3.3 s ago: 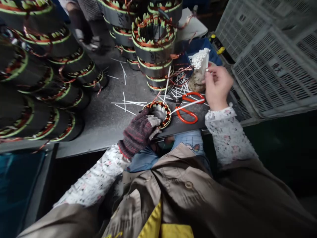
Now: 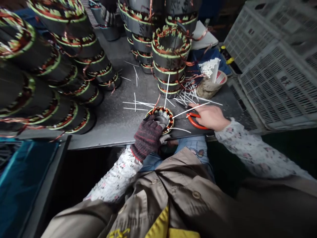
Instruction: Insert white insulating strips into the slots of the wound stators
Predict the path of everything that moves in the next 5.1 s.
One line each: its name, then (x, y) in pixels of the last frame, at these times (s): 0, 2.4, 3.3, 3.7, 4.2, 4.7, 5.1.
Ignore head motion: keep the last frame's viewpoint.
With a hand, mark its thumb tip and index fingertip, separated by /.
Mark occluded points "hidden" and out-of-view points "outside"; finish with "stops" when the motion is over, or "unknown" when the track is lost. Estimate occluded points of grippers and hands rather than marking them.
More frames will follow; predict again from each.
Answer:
copper-wound stator: (159, 122) (129, 93) stops
copper-wound stator: (171, 46) (151, 73) (156, 118) stops
white plastic strip: hidden hidden (225, 76) (180, 128) (174, 132) (166, 126) (168, 126)
left hand: (169, 134)/(165, 126) (158, 79)/(158, 72) (174, 154)/(178, 151) (168, 127)/(164, 121) (170, 129)/(163, 110) (164, 124)/(166, 123) (164, 125)/(166, 122)

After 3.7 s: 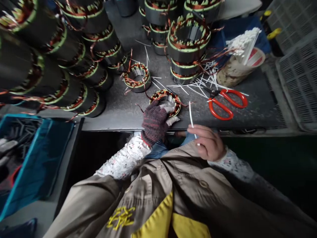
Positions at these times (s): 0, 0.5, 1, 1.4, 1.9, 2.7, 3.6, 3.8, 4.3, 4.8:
copper-wound stator: (165, 106) (166, 106) (165, 105) (164, 106) (163, 106) (175, 108) (180, 107) (172, 108) (169, 105) (170, 105)
white plastic strip: (191, 119) (184, 123) (176, 116) (177, 116) (174, 115) (197, 94) (207, 106) (202, 94) (196, 83) (197, 84)
white plastic strip: hidden hidden hidden hidden hidden hidden (252, 49) (251, 48) (190, 123) (184, 115)
left hand: (178, 117)/(173, 110) (179, 119)/(174, 98) (174, 114)/(175, 112) (173, 115)/(176, 112) (173, 116)/(177, 112) (187, 124)/(176, 99) (176, 126)/(180, 121) (179, 123)/(180, 117) (181, 120)/(179, 100) (178, 113)/(181, 106)
right hand: (197, 145)/(192, 145) (191, 131)/(186, 134) (179, 115)/(178, 121) (181, 117)/(181, 123) (175, 119)/(184, 128) (191, 99)/(183, 107) (238, 63)/(244, 63) (244, 59)/(246, 60) (200, 136)/(197, 140) (184, 115)/(183, 121)

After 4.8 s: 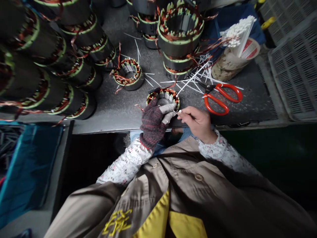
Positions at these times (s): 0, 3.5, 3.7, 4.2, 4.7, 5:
copper-wound stator: (163, 103) (170, 104) (164, 103) stops
white plastic strip: (191, 79) (189, 71) (172, 62) (171, 64) stops
white plastic strip: (178, 113) (206, 86) (188, 74) stops
white plastic strip: hidden (191, 118) (185, 124) (185, 120) (176, 114) (176, 115)
left hand: (173, 111)/(175, 104) (174, 121)/(170, 116) (172, 118)/(169, 113) (175, 118)/(173, 97) (170, 115)/(168, 95) (172, 112)/(175, 110)
right hand: (178, 113)/(178, 119) (201, 137)/(200, 140) (195, 135)/(191, 140) (198, 127)/(194, 136) (176, 111)/(176, 117) (181, 116)/(178, 122)

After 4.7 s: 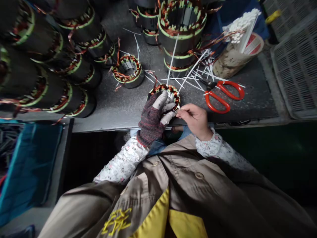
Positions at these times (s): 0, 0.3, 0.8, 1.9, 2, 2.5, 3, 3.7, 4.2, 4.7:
copper-wound stator: (164, 100) (163, 100) (163, 99) (168, 104) (168, 105) (168, 106) (168, 106) (167, 106) (167, 105) (140, 87)
red-handled scissors: (220, 93) (220, 93) (220, 93) (220, 93) (220, 93) (220, 99) (197, 110) (207, 110) (201, 118) (211, 98)
white plastic strip: (172, 59) (172, 60) (172, 59) (186, 69) (184, 68) (184, 71) hidden hidden hidden hidden
white plastic strip: (191, 71) (191, 70) (191, 70) (207, 78) (201, 79) (197, 86) (197, 88) (197, 91) hidden hidden
white plastic strip: (177, 111) (177, 113) (178, 111) (172, 110) (176, 113) (173, 108) (171, 108) (168, 109) (168, 107) hidden
left hand: (171, 112)/(169, 93) (173, 110)/(176, 107) (174, 111)/(177, 107) (181, 121)/(175, 115) (179, 122)/(173, 115) (182, 124)/(176, 110) unknown
right hand: (177, 109)/(177, 115) (182, 113)/(179, 120) (181, 112)/(181, 118) (187, 89)/(181, 106) (180, 96)/(177, 107) (224, 101)/(217, 86) (188, 107)/(188, 95) (198, 112)/(194, 99) (195, 118)/(188, 110) (204, 103)/(207, 91)

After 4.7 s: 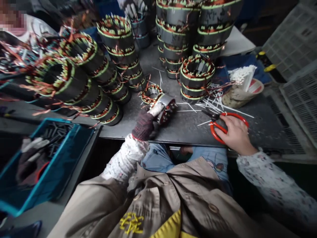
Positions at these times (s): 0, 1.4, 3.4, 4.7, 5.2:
copper-wound stator: (164, 109) (151, 86) stops
copper-wound stator: (197, 71) hidden (180, 122) (181, 121) (186, 121)
white plastic strip: hidden hidden (188, 133) (196, 134) (184, 130)
right hand: (216, 127)/(218, 117) (227, 118)/(226, 118) (191, 136)/(191, 140) (208, 142)/(196, 150) (178, 123)/(183, 126)

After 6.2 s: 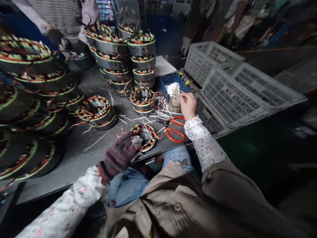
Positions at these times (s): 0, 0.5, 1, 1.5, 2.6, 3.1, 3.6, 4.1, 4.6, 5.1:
copper-wound stator: (143, 138) (135, 137) (135, 138) (134, 137) (142, 135) (144, 138) (141, 140) (139, 138) stops
white plastic strip: (179, 92) (157, 144) (147, 143) (147, 143) (149, 117) (165, 126) (162, 123) (158, 117) stops
white plastic strip: hidden hidden hidden hidden hidden hidden (178, 92) (158, 149) (150, 147) (149, 149)
left hand: (140, 149)/(145, 145) (146, 146)/(144, 144) (143, 143)/(139, 131) (145, 144)/(146, 140) (148, 150)/(153, 142) (144, 148)/(149, 149) (149, 150)/(148, 149) (151, 150)/(146, 135) (150, 150)/(143, 134) (146, 147)/(149, 143)
right hand: (180, 96)/(180, 96) (167, 155)/(163, 159) (149, 143)/(149, 148) (147, 141)/(150, 145) (145, 132)/(147, 135) (168, 125)/(167, 126) (177, 100)/(176, 100) (170, 166)/(167, 168) (158, 153)/(155, 157) (152, 147)/(154, 153)

